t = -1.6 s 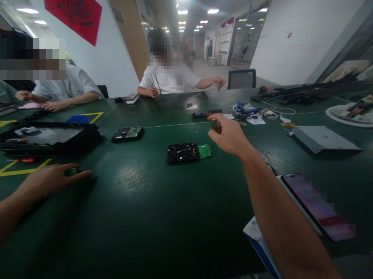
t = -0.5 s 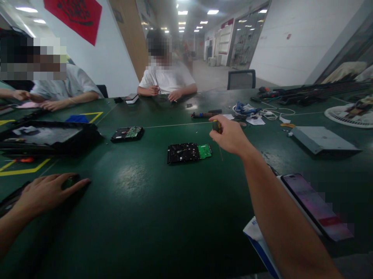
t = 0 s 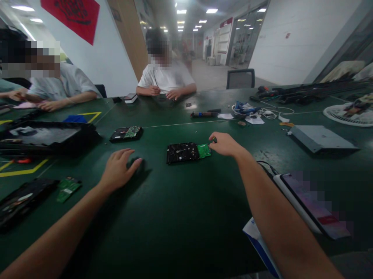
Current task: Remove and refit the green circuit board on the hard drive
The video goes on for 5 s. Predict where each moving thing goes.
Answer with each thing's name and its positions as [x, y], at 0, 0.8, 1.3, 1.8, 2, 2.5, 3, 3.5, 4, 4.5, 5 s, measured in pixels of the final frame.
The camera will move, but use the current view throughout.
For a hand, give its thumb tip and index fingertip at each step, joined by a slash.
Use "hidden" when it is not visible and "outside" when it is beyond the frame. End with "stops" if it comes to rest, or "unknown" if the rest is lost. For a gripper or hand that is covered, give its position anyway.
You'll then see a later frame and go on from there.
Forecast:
green circuit board: [204, 150] [205, 151] [206, 152] [211, 152] [213, 150] [210, 150] [217, 141] [219, 142] [214, 146] [212, 150] [213, 149]
small yellow and black screwdriver: [214, 139] [214, 147] [216, 148] [220, 147] [221, 145] [213, 147] [225, 136] [227, 136] [225, 141] [224, 145] [222, 143]
left hand: [139, 160]/[135, 151] [186, 151]/[181, 142] [184, 152]/[181, 143] stops
right hand: [211, 144]/[209, 140] [208, 160]/[208, 144] [210, 159]/[209, 146] [216, 158]/[214, 142] [216, 155]/[212, 139] [210, 157]/[204, 140] [222, 141]/[217, 131] [225, 138]/[223, 135] [222, 144]/[219, 143] [220, 150]/[217, 149] [219, 148]/[218, 147]

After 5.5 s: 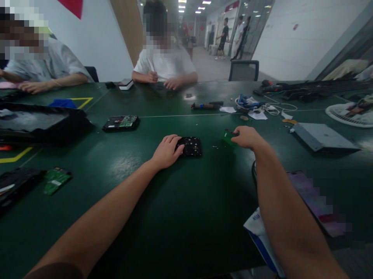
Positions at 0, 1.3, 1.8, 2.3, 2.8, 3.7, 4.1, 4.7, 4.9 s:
black hard drive: [188, 146] [190, 151] [189, 148] [182, 148] [184, 140] [186, 138] stops
green circuit board: [229, 139] [216, 136] [207, 138] [194, 145] [193, 141] stops
small yellow and black screwdriver: [235, 134] [222, 131] [214, 134] [205, 138] [207, 136] [202, 141] [204, 142] [223, 137] [218, 142]
left hand: [184, 144]/[183, 137] [182, 146]/[186, 139] [177, 141]/[178, 141] [197, 162]/[183, 148] [186, 153]/[179, 136] [186, 153]/[183, 141] [186, 153]/[185, 141] [196, 159]/[195, 142] [202, 163]/[202, 146]
right hand: [233, 139]/[234, 138] [218, 135]/[215, 129] [208, 130]/[211, 136] [198, 143]/[197, 136] [198, 139]/[199, 133] [193, 150]/[195, 139] [195, 149]/[198, 139] [217, 141]/[215, 140] [211, 149]/[212, 144]

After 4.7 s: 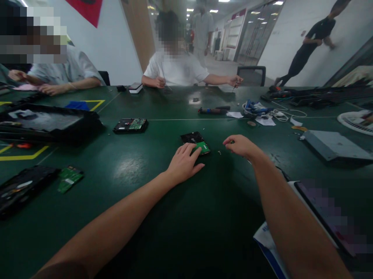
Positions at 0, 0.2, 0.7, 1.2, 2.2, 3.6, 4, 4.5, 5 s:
black hard drive: [194, 142] [194, 143] [194, 144] [191, 148] [193, 145] [198, 159] [198, 160] [197, 155] [197, 156]
green circuit board: [201, 148] [199, 147] [199, 149] [195, 154] [189, 148] [190, 157] [190, 157] [190, 149] [188, 147]
small yellow and black screwdriver: [231, 143] [225, 148] [225, 146] [229, 146] [230, 143] [234, 144] stops
left hand: [204, 164]/[203, 147] [209, 169]/[210, 151] [207, 165]/[207, 154] [208, 162]/[199, 153] [195, 157]/[193, 147] [192, 166]/[193, 155] [184, 166]/[192, 159] [184, 154]/[192, 149] [212, 173]/[199, 148]
right hand: [225, 146]/[223, 145] [218, 155]/[219, 149] [218, 150]/[219, 150] [222, 153]/[222, 149] [224, 147]/[224, 147] [229, 148]/[226, 147] [229, 150]/[228, 150] stops

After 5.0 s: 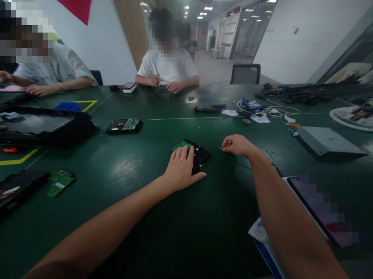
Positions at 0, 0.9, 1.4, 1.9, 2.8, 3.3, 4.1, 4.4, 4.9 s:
left hand: [206, 172]/[194, 147] [191, 175]/[191, 151] [196, 174]/[193, 151] stops

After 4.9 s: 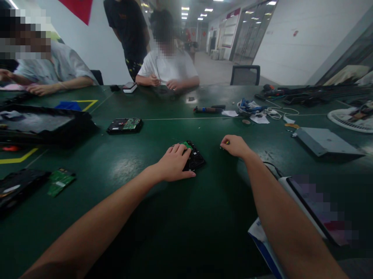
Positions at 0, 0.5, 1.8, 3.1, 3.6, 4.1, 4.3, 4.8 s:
black hard drive: [191, 157] [190, 157] [184, 157] [189, 165] [193, 159] [191, 155] stops
green circuit board: [185, 147] [186, 147] [184, 149] [197, 163] [201, 160] [202, 156] stops
left hand: [196, 174]/[193, 150] [196, 174]/[193, 150] [178, 174]/[191, 154] [175, 176]/[196, 162] [175, 165]/[199, 158] [202, 176]/[210, 162] [206, 176]/[210, 163] [205, 174]/[210, 163]

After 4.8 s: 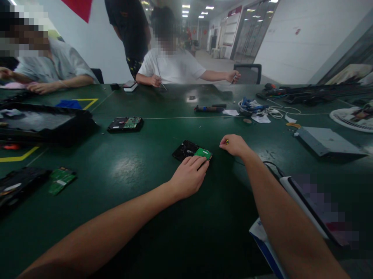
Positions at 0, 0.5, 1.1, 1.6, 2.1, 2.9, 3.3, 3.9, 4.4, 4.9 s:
black hard drive: [192, 154] [192, 154] [192, 154] [192, 154] [192, 155] [192, 155] [193, 156] [194, 156] [193, 166] [194, 168]
small yellow and black screwdriver: [226, 142] [228, 139] [228, 142] [228, 142] [227, 142] [231, 139] [221, 142] [217, 156] [217, 148] [217, 149]
left hand: [206, 173]/[211, 162] [206, 173]/[211, 162] [206, 173]/[211, 162] [205, 174]/[211, 162] [204, 174]/[211, 162] [206, 173]/[209, 160] [186, 148]/[187, 141] [188, 144]/[187, 135] [184, 148]/[178, 149] [194, 154]/[195, 148]
right hand: [221, 145]/[221, 145] [226, 142]/[223, 142] [221, 145]/[223, 146] [224, 146]/[223, 147] [222, 145]/[222, 145] [228, 140]/[227, 142] [218, 146]/[215, 146] [216, 164]/[212, 167] [213, 152]/[208, 153] [212, 156]/[211, 156]

